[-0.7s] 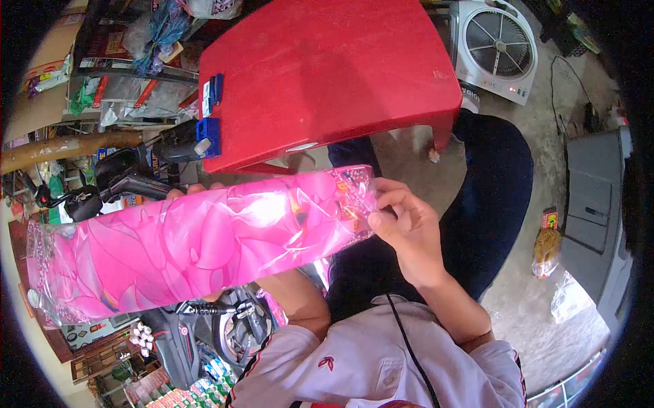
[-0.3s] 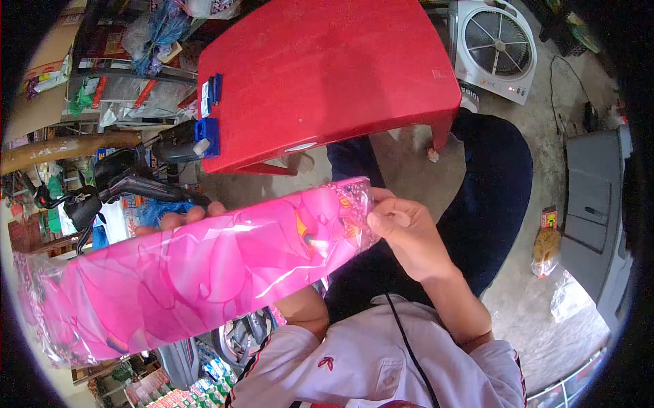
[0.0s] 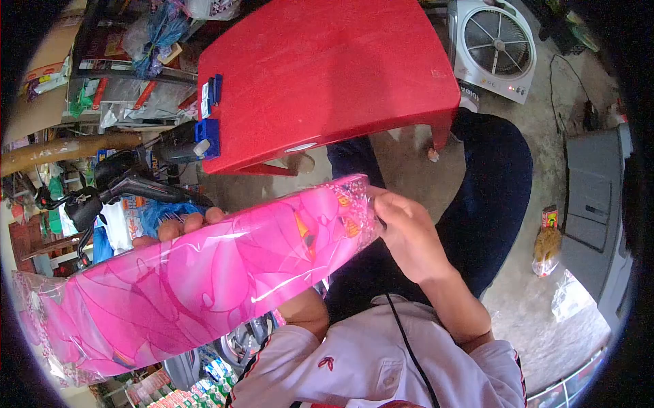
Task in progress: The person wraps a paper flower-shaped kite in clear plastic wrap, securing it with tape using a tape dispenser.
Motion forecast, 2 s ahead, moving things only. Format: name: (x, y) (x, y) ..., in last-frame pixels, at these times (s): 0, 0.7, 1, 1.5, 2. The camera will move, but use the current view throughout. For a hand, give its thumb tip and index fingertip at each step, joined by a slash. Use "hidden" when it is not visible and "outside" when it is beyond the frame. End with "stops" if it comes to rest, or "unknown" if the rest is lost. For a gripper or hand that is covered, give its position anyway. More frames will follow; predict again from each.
pink paper flower kite in clear plastic wrap: (204, 282) (210, 298) (210, 295) (212, 301) (208, 294)
left hand: (146, 254)/(145, 239) (150, 264)/(150, 265) (148, 259)/(148, 253) (146, 273)/(143, 262) (142, 268)/(132, 259)
right hand: (376, 203)/(360, 205) (376, 206)/(364, 218) (382, 211)/(370, 222) (380, 234)/(364, 233) (381, 250)/(379, 243)

